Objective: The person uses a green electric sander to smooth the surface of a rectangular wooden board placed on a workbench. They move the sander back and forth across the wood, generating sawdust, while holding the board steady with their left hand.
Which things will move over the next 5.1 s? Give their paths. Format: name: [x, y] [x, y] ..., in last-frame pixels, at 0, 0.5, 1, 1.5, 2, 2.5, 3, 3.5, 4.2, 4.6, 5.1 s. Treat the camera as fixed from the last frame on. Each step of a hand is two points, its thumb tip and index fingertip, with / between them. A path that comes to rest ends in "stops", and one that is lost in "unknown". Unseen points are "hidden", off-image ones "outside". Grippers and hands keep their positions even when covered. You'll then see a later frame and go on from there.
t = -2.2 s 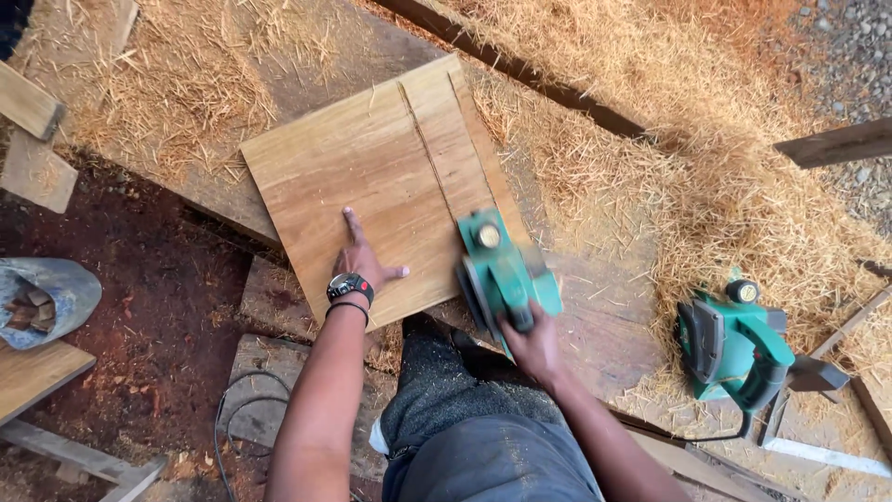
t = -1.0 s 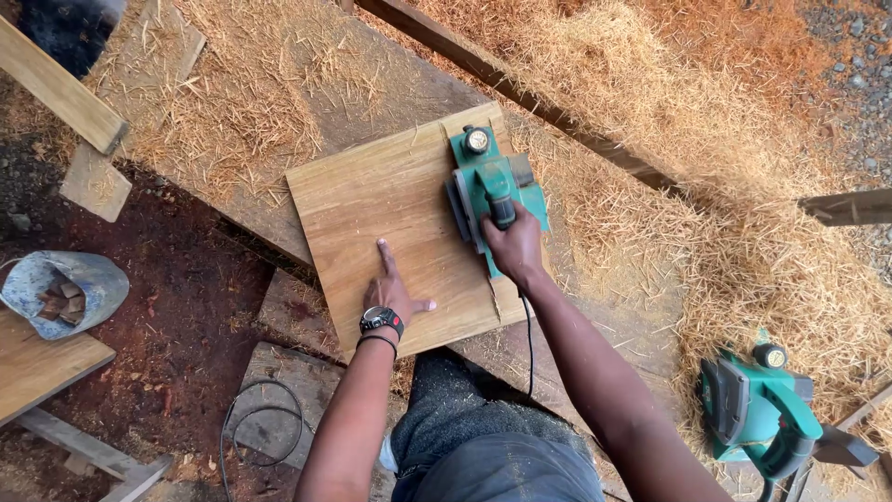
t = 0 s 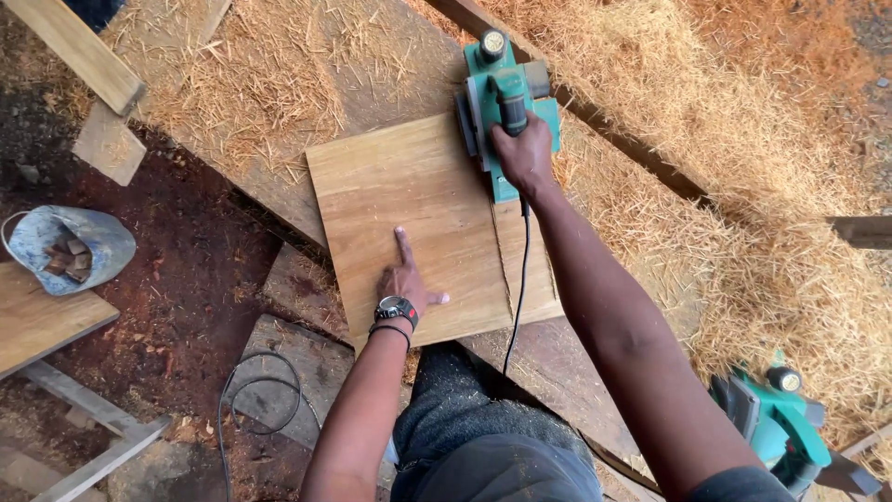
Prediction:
green electric hand planer (sander): [506, 109] [524, 222] [547, 339] [534, 282] [518, 211] [504, 142] [497, 102] [524, 207] [545, 341] [534, 285] [523, 213]
right hand: [494, 127]/[504, 132] [513, 248]/[524, 250] [536, 379]/[545, 376] [523, 316]/[532, 313] [505, 240]/[513, 239] [494, 167]/[502, 168] [482, 117]/[495, 125] [523, 207]/[523, 238] [548, 377]/[543, 388] [533, 305]/[530, 323] [518, 216]/[519, 247]

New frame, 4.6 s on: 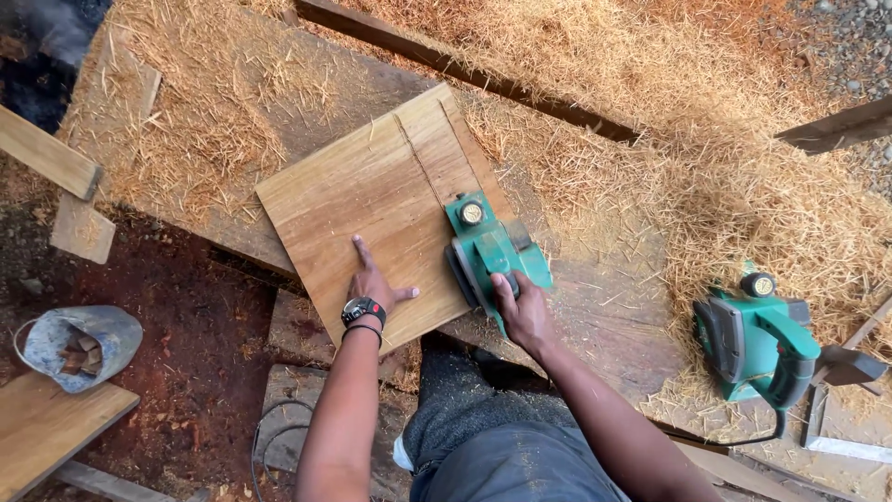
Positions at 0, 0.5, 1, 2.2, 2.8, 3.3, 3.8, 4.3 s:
green electric hand planer (sander): [493, 257] [462, 191] [439, 149] [454, 171] [525, 312] [505, 272] [470, 205] [441, 148]
right hand: [496, 274]/[502, 294] [456, 194]/[469, 224] [432, 145]/[448, 181] [450, 171]/[458, 204] [536, 344]/[542, 361] [512, 292]/[516, 312] [472, 210]/[481, 240] [441, 142]/[456, 177]

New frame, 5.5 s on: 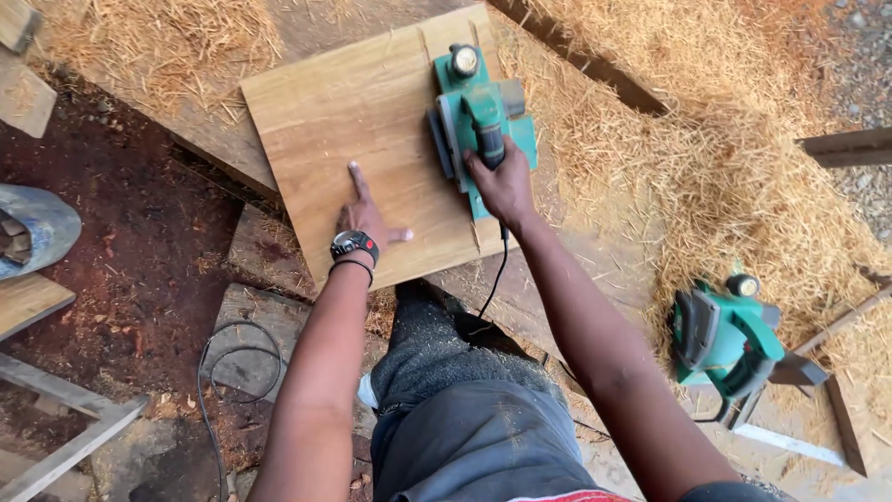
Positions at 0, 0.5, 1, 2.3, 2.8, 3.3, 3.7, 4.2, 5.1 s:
green electric hand planer (sander): [479, 120] [512, 264] [500, 221] [455, 47] [448, 5] [479, 134] [505, 257] [491, 221] [449, 71]
right hand: [463, 150]/[485, 153] [497, 303]/[512, 306] [485, 259]/[498, 257] [444, 71]/[460, 79] [432, 28]/[448, 31] [460, 164]/[477, 166] [487, 295]/[502, 297] [481, 257]/[492, 258] [438, 95]/[451, 102]

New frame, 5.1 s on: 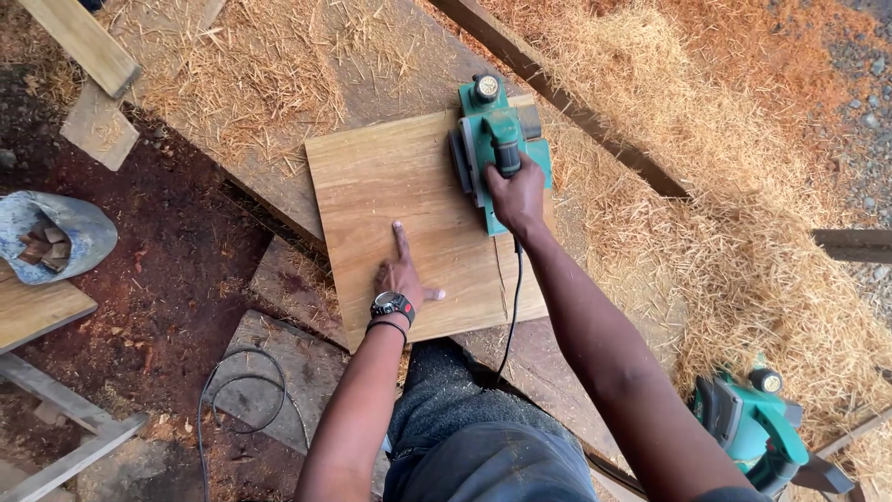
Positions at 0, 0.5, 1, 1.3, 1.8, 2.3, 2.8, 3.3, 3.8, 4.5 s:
green electric hand planer (sander): [499, 144] [496, 84] [517, 173] [533, 259] [536, 325] [530, 256] [519, 197] [511, 152] [502, 108] [518, 174]
right hand: [487, 164]/[498, 171] [488, 101]/[499, 110] [528, 173]/[513, 208] [542, 276]/[531, 297] [544, 354]/[535, 371] [538, 272]/[530, 300] [528, 200]/[517, 236] [518, 145]/[512, 186] [507, 95]/[505, 140] [521, 175]/[521, 207]

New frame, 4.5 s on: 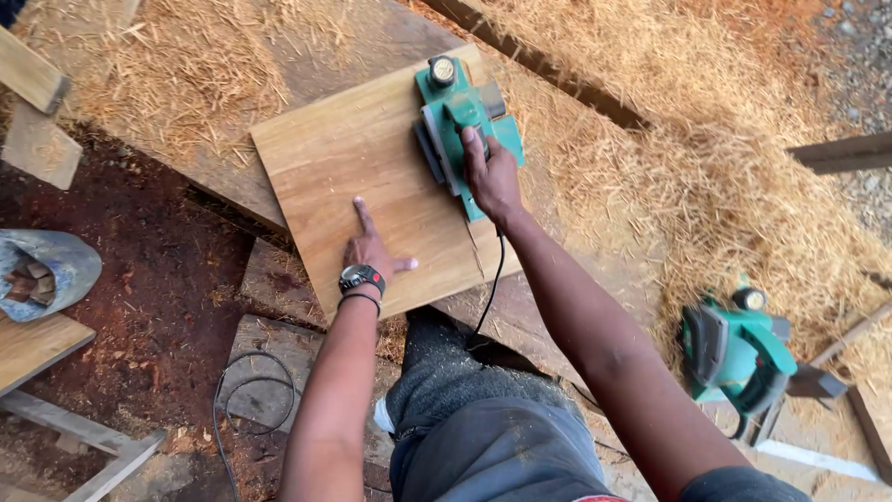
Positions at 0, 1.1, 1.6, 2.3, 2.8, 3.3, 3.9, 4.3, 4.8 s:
green electric hand planer (sander): [466, 128] [503, 252] [479, 182] [450, 94] [435, 49] [467, 132] [513, 289] [505, 264] [480, 187]
right hand: [467, 128]/[476, 163] [511, 276]/[510, 294] [483, 188]/[486, 218] [447, 90]/[458, 131] [436, 31]/[448, 75] [467, 132]/[467, 165] [519, 323]/[522, 337] [511, 291]/[511, 309] [481, 199]/[485, 224]

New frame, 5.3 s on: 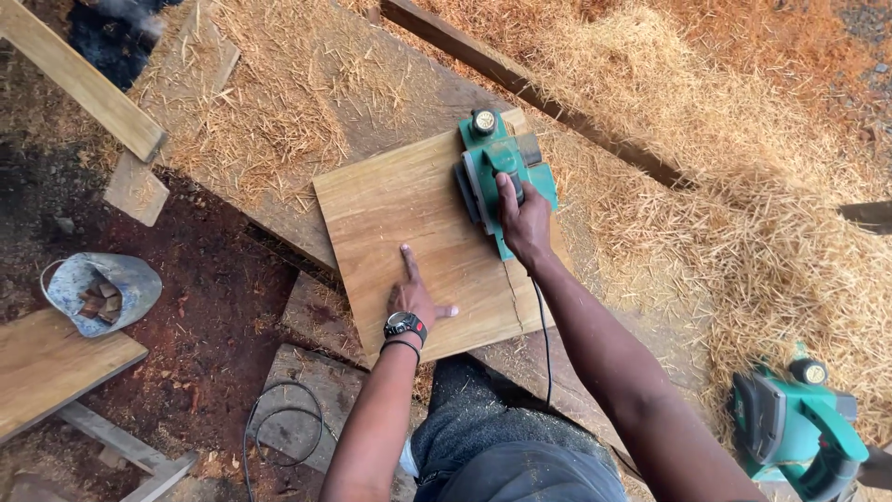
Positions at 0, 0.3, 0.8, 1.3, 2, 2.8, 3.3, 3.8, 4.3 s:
green electric hand planer (sander): [503, 174] [493, 144] [491, 124] [523, 223] [554, 342] [521, 240] [507, 188] [495, 143] [494, 117]
right hand: [502, 173]/[508, 205] [491, 137]/[498, 171] [481, 142]/[496, 146] [504, 249]/[519, 251] [541, 381]/[556, 380] [512, 270]/[523, 271] [499, 213]/[510, 215] [486, 163]/[500, 167] [487, 134]/[497, 141]

